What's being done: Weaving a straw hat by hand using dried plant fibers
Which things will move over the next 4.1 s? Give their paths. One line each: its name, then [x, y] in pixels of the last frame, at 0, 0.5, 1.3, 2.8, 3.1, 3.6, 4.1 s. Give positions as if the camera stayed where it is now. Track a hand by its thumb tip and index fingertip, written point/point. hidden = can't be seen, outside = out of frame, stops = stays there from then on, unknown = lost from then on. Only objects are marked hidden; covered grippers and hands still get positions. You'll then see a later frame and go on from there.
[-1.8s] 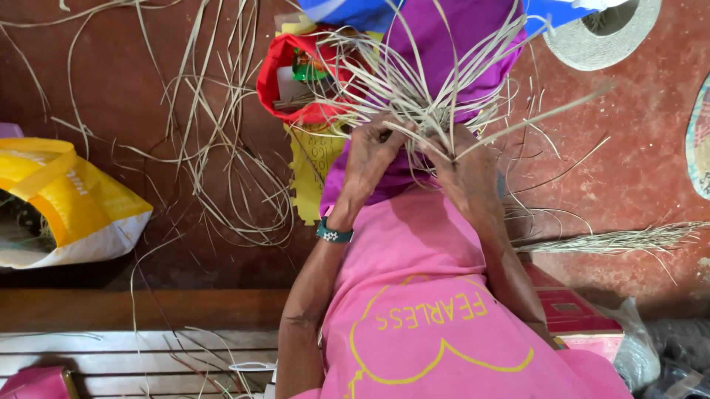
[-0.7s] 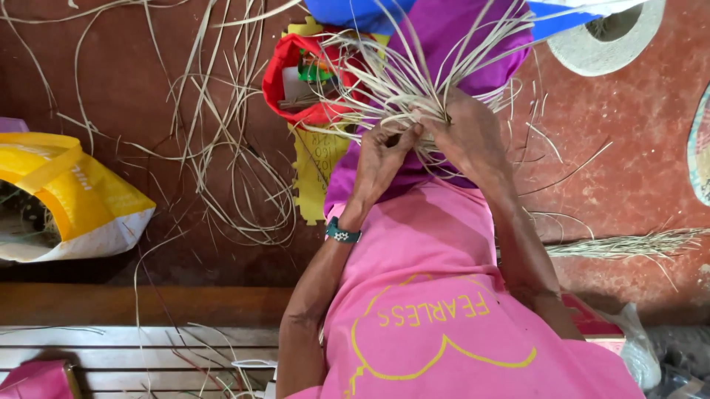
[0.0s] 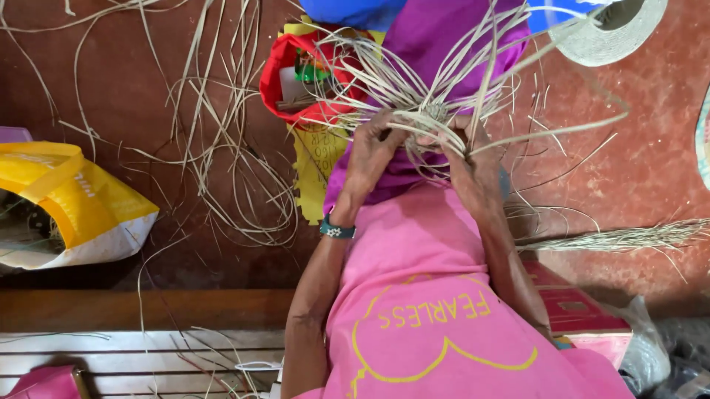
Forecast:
partly woven straw hat with loose fibers: [430, 120] [428, 122] [431, 116] [459, 123] [469, 132] [469, 119] [482, 117]
left hand: [412, 132]/[413, 132] [413, 134]/[416, 128] [445, 134]/[443, 134] [434, 133]/[434, 126] [427, 133]/[425, 136] [458, 119]/[447, 127] [446, 114]/[442, 123]
right hand: [445, 143]/[443, 134] [457, 141]/[469, 127] [432, 129]/[430, 121] [468, 136]/[457, 127] [535, 155]/[544, 145] [645, 244]/[647, 214] [478, 185]/[475, 157]

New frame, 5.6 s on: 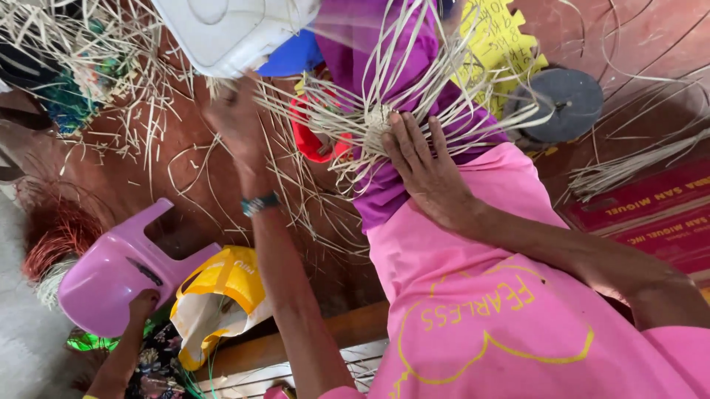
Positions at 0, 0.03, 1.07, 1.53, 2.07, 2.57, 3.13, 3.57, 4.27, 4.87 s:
partly woven straw hat with loose fibers: [380, 122] [381, 121] [381, 129] [374, 125] [357, 141] [348, 129] [364, 126] [390, 119] [386, 122] [402, 111]
left hand: [251, 78]/[259, 97] [239, 72]/[247, 93] [359, 154]/[365, 149] [355, 141]/[350, 134] [260, 137]/[300, 110] [291, 163]/[320, 154] [350, 133]/[353, 134] [381, 134]/[375, 145] [393, 127]/[378, 127] [405, 124]/[388, 129]
right hand: [407, 179]/[383, 133] [405, 187]/[383, 133] [411, 149]/[386, 125] [413, 127]/[386, 113] [386, 147]/[354, 150] [372, 140]/[351, 136] [450, 115]/[400, 84] [558, 51]/[522, 34] [419, 86]/[349, 93] [574, 129]/[574, 91]

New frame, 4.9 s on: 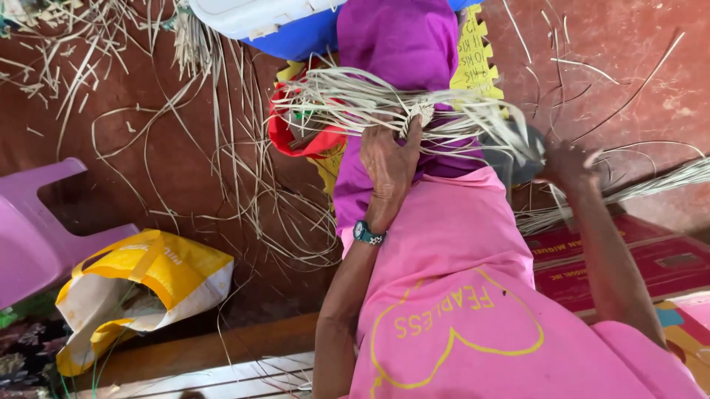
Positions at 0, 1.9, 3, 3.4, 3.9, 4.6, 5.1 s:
partly woven straw hat with loose fibers: [417, 113] [407, 119] [413, 113] [413, 115] [402, 121] [401, 122] [391, 122]
left hand: [417, 126]/[398, 128] [398, 119]/[388, 122] [399, 103]/[388, 107] [402, 112]/[385, 95] [372, 182]/[372, 175] [382, 136]/[386, 137] [380, 141]/[380, 129]
right hand: [535, 171]/[540, 140] [416, 24]/[401, 20] [385, 115]/[386, 119] [404, 110]/[399, 110] [400, 115]/[399, 115] [399, 115]/[397, 113] [353, 121]/[361, 125]

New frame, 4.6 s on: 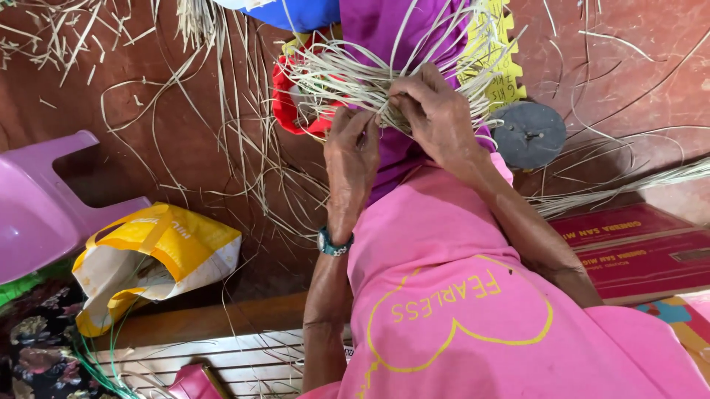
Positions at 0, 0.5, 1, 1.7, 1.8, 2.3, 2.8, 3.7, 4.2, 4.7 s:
partly woven straw hat with loose fibers: [397, 104] [384, 104] [401, 106] [400, 111] [400, 112] [407, 112] [391, 112] [396, 117] [396, 115] [392, 121]
left hand: [376, 118]/[381, 120] [375, 123]/[375, 111] [373, 122]/[377, 118] [383, 130]/[384, 132] [383, 132]/[383, 134] [385, 133]/[386, 131] [390, 128]/[382, 136] [381, 128]/[381, 124] [383, 134]/[385, 127] [390, 138]/[391, 129]
right hand: [395, 95]/[393, 94] [341, 103]/[349, 108] [403, 144]/[403, 149] [382, 142]/[386, 132] [386, 141]/[392, 132] [391, 143]/[401, 141] [378, 128]/[376, 128] [408, 156]/[420, 154] [390, 138]/[390, 132] [384, 130]/[387, 133]

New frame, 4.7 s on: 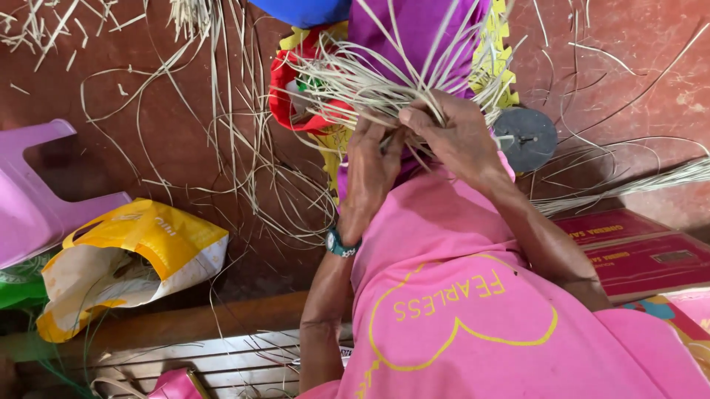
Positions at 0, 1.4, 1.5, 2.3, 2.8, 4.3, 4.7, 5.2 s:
partly woven straw hat with loose fibers: [410, 109] [407, 107] [407, 107] [395, 105] stops
left hand: [406, 127]/[407, 117] [401, 116]/[398, 118] [399, 118]/[398, 115] [397, 118]/[394, 115] [389, 122]/[391, 121] [390, 124]/[391, 114] [390, 124]/[393, 119] [386, 121]/[388, 123]
right hand: [403, 117]/[406, 120] [405, 126]/[419, 120] [400, 124]/[413, 122] [390, 107]/[382, 103] [385, 106]/[394, 104] [393, 127]/[394, 122] [397, 117]/[392, 98] [390, 100]/[400, 99]

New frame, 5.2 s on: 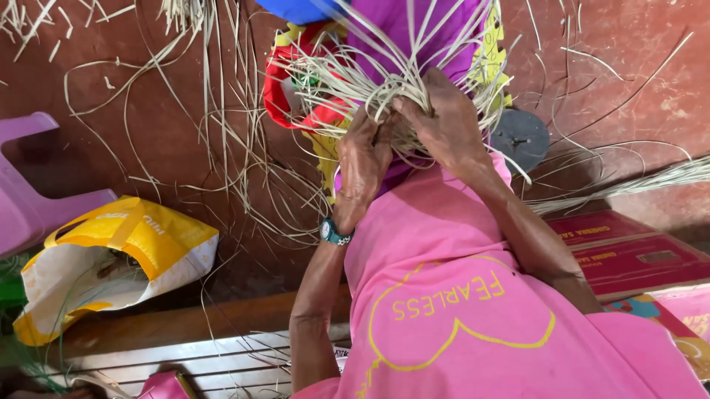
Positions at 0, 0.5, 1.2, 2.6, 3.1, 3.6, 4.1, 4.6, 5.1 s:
left hand: [391, 120]/[392, 122] [403, 117]/[398, 118] [395, 102]/[395, 96] [381, 123]/[377, 151] [395, 110]/[390, 122] [394, 104]/[391, 103] [363, 116]/[370, 126] [380, 119]/[381, 117] [365, 127]/[372, 121]
right hand: [396, 99]/[406, 98] [411, 162]/[436, 127] [404, 166]/[403, 131] [439, 138]/[422, 113] [407, 162]/[420, 115] [391, 146]/[403, 109] [388, 147]/[400, 107] [392, 146]/[402, 107] [394, 145]/[402, 107]

